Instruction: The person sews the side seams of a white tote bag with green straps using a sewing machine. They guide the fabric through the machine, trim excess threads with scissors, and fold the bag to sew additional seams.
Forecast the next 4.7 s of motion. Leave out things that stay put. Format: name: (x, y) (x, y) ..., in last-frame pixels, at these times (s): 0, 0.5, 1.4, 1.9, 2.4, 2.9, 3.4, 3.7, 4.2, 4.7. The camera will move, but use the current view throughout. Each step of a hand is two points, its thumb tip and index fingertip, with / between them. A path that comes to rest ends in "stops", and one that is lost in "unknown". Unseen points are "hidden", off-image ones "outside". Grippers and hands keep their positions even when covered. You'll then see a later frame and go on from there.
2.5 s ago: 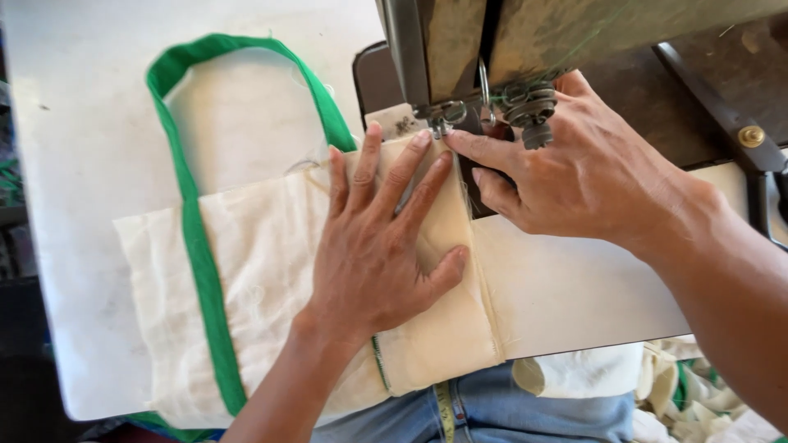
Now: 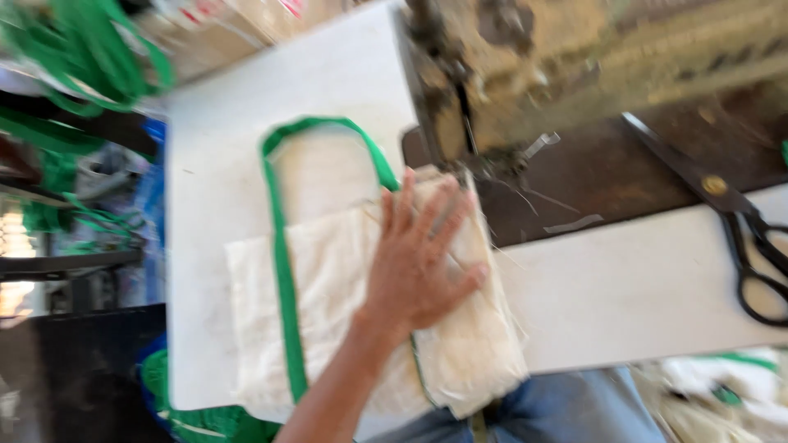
white tote bag with green straps: (367, 295) (365, 314) (377, 271) (373, 290) (367, 311) (392, 309) (421, 313) (428, 308) (441, 321) (429, 314)
left hand: (485, 269)/(472, 197) (494, 269)/(478, 196) (482, 266)/(481, 197) (490, 261)/(487, 194) (489, 279)/(473, 211) (527, 387)/(505, 295) (518, 368)/(507, 294) (522, 371)/(509, 295) (493, 370)/(490, 300) (482, 346)/(484, 308)

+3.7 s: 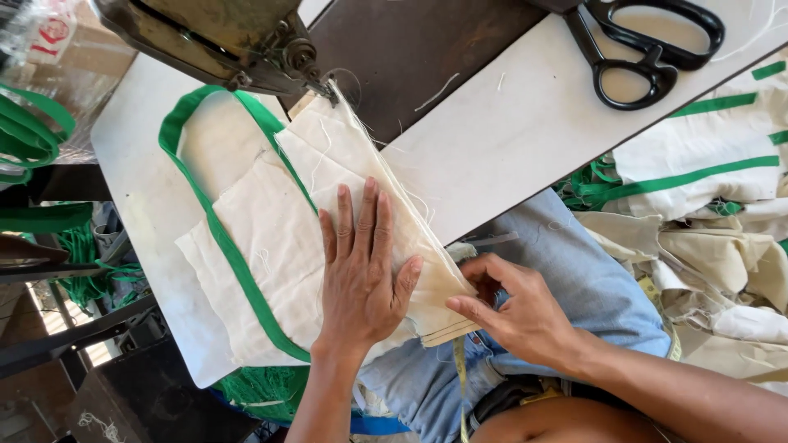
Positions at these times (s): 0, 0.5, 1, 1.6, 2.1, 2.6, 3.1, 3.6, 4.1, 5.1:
white tote bag with green straps: (318, 234) (319, 240) (319, 239) (319, 241) (315, 260) (318, 256) (323, 242) (322, 245) (333, 249) (336, 250)
left hand: (420, 258)/(385, 194) (368, 265)/(355, 205) (376, 249)/(364, 214) (391, 251)/(397, 234) (355, 327)/(363, 333) (372, 325)/(373, 312) (378, 285)/(362, 252) (359, 299)/(353, 294) (395, 327)/(364, 294) (290, 357)/(269, 364)
right hand: (449, 302)/(463, 284) (436, 312)/(459, 312) (446, 311)/(457, 325) (454, 313)/(473, 326) (452, 329)/(444, 338) (468, 319)/(467, 326) (474, 299)/(489, 313) (479, 333)/(491, 286) (494, 408)/(495, 340) (469, 295)/(463, 299)

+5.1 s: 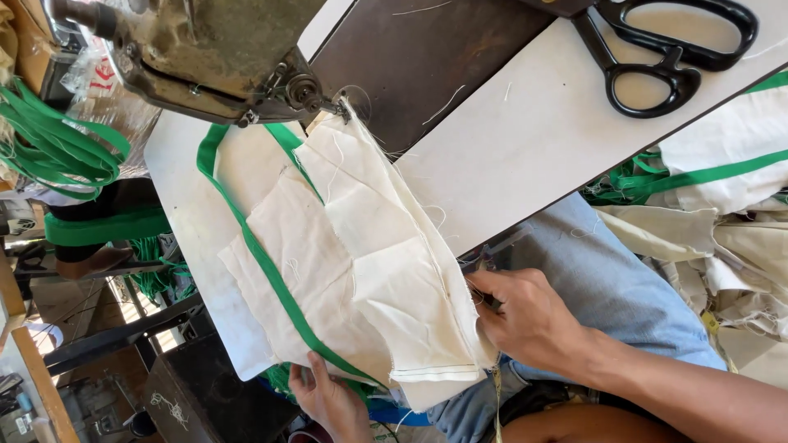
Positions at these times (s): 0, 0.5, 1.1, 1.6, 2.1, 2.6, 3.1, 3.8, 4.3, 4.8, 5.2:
white tote bag with green straps: (347, 252) (347, 258) (343, 255) (343, 249) (346, 254) (331, 250) (324, 265) (323, 259) (321, 255) (305, 267) (304, 260)
left hand: (310, 352)/(294, 358) (301, 356)/(291, 351) (304, 355)/(301, 337) (306, 357)/(295, 340) (295, 363)/(290, 355) (444, 370)/(414, 367) (454, 382)/(455, 382) (465, 362)/(475, 376) (479, 358)/(480, 370) (388, 246)/(366, 194) (389, 249)/(365, 183)
right hand: (473, 297)/(468, 301) (470, 286)/(479, 304) (472, 283)/(459, 283) (463, 284)/(469, 294) (467, 285)/(469, 297) (463, 292)/(463, 288) (464, 303)/(466, 269) (476, 308)/(476, 311) (467, 316)/(476, 322) (446, 321)/(468, 329) (452, 310)/(422, 295)

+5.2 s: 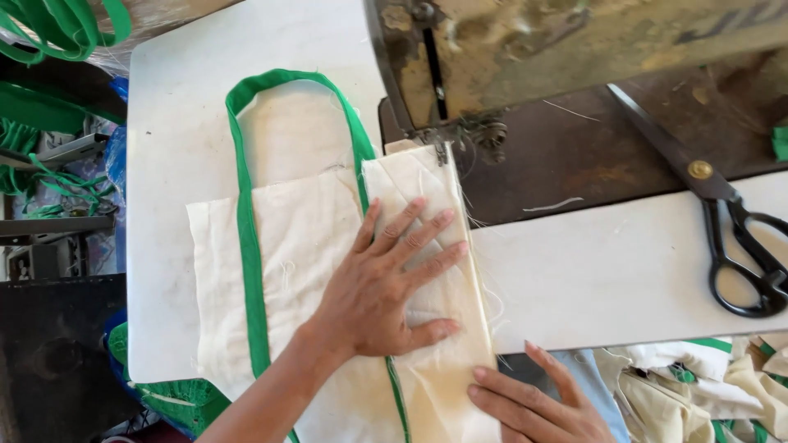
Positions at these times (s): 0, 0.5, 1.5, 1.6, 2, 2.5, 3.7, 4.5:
white tote bag with green straps: (347, 289) (342, 268) (341, 259) (335, 246) (329, 206) (338, 220) (374, 268) (382, 268)
left hand: (460, 324)/(467, 245) (451, 306)/(460, 229) (447, 328)/(454, 293) (444, 328)/(446, 296) (398, 293)/(417, 284) (435, 325)/(437, 293) (510, 420)/(473, 380) (401, 396)/(422, 387)
right hand: (500, 415)/(473, 386) (480, 357)/(456, 341) (531, 331)/(523, 300) (709, 247)/(749, 226) outside outside (472, 410)/(487, 416) (527, 379)/(503, 365)

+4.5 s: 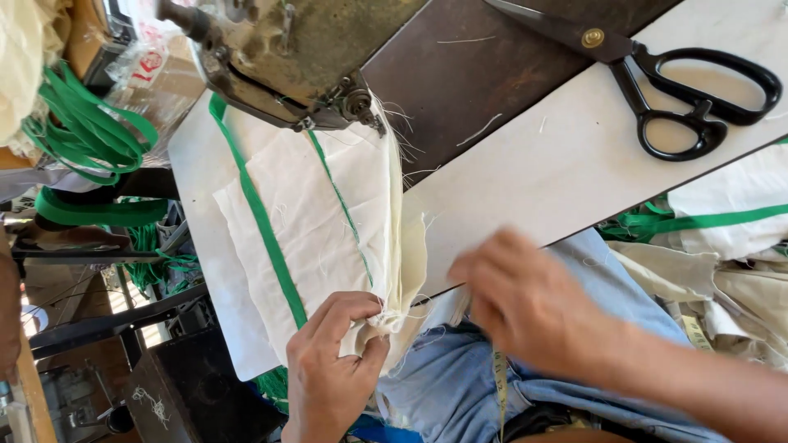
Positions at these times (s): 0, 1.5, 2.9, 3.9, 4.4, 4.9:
white tote bag with green straps: (323, 234) (327, 240) (325, 250) (317, 254) (306, 260) (311, 250)
left hand: (374, 326)/(380, 313) (401, 318)/(404, 316) (460, 322)/(458, 333) (444, 327)/(446, 339) (433, 330)/(436, 341) (448, 323)/(442, 341)
right hand: (467, 284)/(443, 278) (472, 287)/(470, 295) (436, 261)/(411, 178) (449, 272)/(439, 252) (430, 279)/(441, 278) (423, 267)/(454, 259)

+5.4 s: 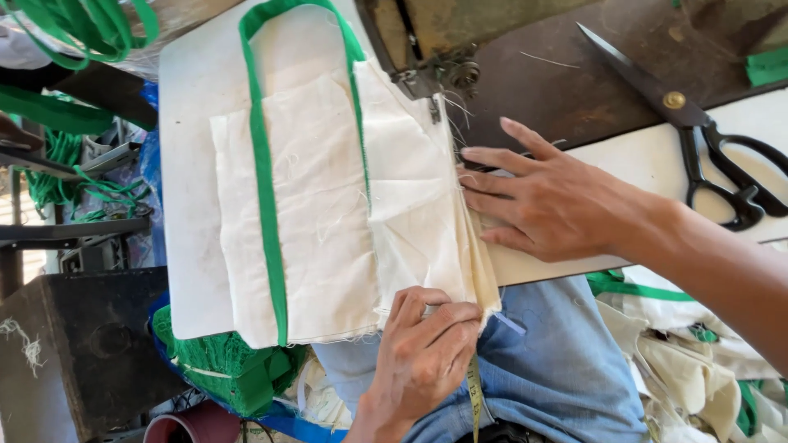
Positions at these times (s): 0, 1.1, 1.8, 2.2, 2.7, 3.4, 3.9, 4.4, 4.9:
left hand: (483, 316)/(474, 332) (481, 303)/(483, 318) (502, 309)/(502, 318) (499, 309)/(500, 317) (501, 316)/(501, 317) (498, 311)/(501, 314) (500, 308)/(502, 315) (486, 303)/(497, 307) (476, 315)/(456, 314)
right hand: (484, 235)/(460, 192) (488, 211)/(467, 181) (493, 206)/(474, 176) (493, 202)/(478, 176) (495, 208)/(483, 198) (485, 213)/(464, 170) (489, 208)/(469, 164) (502, 296)/(485, 291) (494, 307)/(483, 299)

